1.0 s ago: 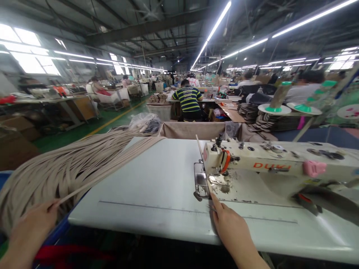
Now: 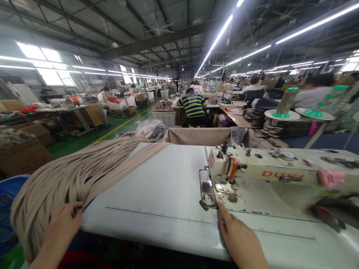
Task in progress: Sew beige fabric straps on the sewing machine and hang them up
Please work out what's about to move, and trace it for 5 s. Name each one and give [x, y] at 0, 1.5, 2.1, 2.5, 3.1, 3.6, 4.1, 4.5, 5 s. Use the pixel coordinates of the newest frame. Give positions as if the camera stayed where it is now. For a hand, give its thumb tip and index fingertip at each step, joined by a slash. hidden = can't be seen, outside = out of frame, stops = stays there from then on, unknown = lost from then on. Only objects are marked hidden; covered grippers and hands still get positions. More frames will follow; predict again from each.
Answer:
beige fabric strap: [214, 188] [223, 221] [218, 205] [216, 195] [213, 185] [211, 183] [206, 174] [204, 171] [204, 163]
left hand: [77, 206]/[80, 204] [222, 221]/[219, 199] [219, 218]/[219, 202] [218, 218]/[219, 201] [217, 209]/[218, 195] [214, 205]/[216, 192] [208, 185]/[214, 182] [212, 181]/[217, 176] [211, 183]/[214, 181]
right hand: [224, 219]/[219, 201] [237, 224]/[231, 210] [238, 226]/[230, 212] [238, 227]/[230, 213] [237, 226]/[230, 214] stops

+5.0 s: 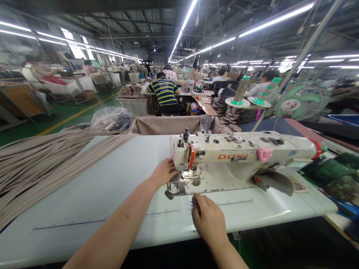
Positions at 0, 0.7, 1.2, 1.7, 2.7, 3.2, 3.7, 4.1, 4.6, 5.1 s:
beige fabric strap: [171, 152] [167, 155] [166, 160] [167, 169] [156, 196] [165, 206] [184, 209] stops
pink thread snips: [195, 205] [195, 206] [194, 205] [195, 206] [259, 229] [311, 267] outside outside outside outside
left hand: [178, 171]/[181, 168] [175, 174]/[177, 175] [176, 180]/[177, 183] [181, 187]/[183, 186] [193, 222]/[189, 195] [189, 208]/[187, 201] [189, 210]/[186, 198] [186, 209]/[183, 197] [190, 212]/[186, 200] unknown
right hand: [199, 206]/[193, 198] [199, 207]/[193, 200] [200, 206]/[194, 199] [199, 207]/[193, 200] [248, 220]/[238, 220] [307, 253]/[293, 251] unknown

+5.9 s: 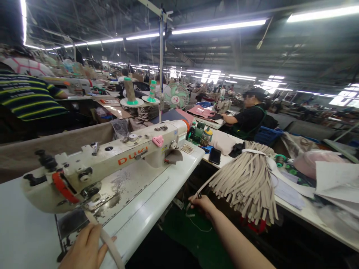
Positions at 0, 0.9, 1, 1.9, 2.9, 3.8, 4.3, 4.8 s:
beige fabric strap: [108, 241] [108, 244] [108, 244] [87, 216] [73, 209] [62, 196] [57, 193] [51, 190]
beige fabric strap: [205, 184] [201, 185] [201, 185] [188, 178] [172, 191] [114, 233] [105, 235] [101, 232]
pink thread snips: [199, 197] [205, 186] [205, 186] [192, 187] [178, 199] [125, 231] [105, 224] [103, 222]
left hand: [104, 238]/[102, 226] [90, 242]/[99, 227] [90, 242]/[100, 226] [93, 235]/[101, 222] [81, 229]/[94, 214] [80, 196]/[83, 187] unknown
right hand: [194, 191]/[196, 193] [198, 179]/[195, 186] [198, 179]/[194, 185] [179, 186]/[182, 184] [164, 201]/[166, 197] [115, 234]/[109, 221] [99, 229]/[91, 222] [99, 226]/[92, 217]

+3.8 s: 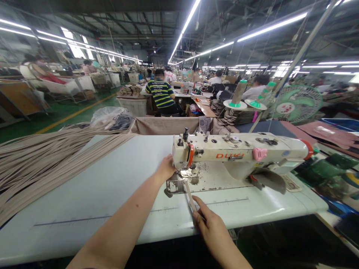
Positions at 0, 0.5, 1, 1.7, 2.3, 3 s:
beige fabric strap: [171, 158] [170, 155] [170, 152] [157, 155] [143, 158] [138, 168]
beige fabric strap: [194, 208] [187, 204] [184, 199] [182, 191] [165, 183] [172, 188]
pink thread snips: [201, 215] [188, 196] [186, 193] [186, 194] [163, 190] [169, 193]
right hand: [196, 211]/[191, 196] [185, 196]/[181, 187] [185, 194]/[181, 184] [181, 192]/[179, 193] [162, 183]/[158, 192] [168, 195]/[168, 193]

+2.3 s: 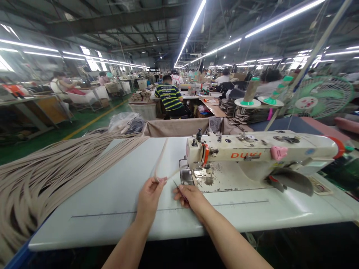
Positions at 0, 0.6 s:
beige fabric strap: [159, 159] [155, 168]
beige fabric strap: [181, 183] [187, 187]
left hand: [165, 180]/[163, 181] [153, 194]/[153, 194]
right hand: [178, 182]/[174, 192] [184, 195]/[184, 193]

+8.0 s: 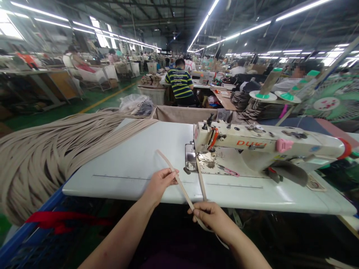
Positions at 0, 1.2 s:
beige fabric strap: [185, 193] [175, 188]
left hand: [178, 171]/[178, 172] [166, 166]/[168, 163]
right hand: [192, 209]/[188, 213] [190, 218]/[194, 219]

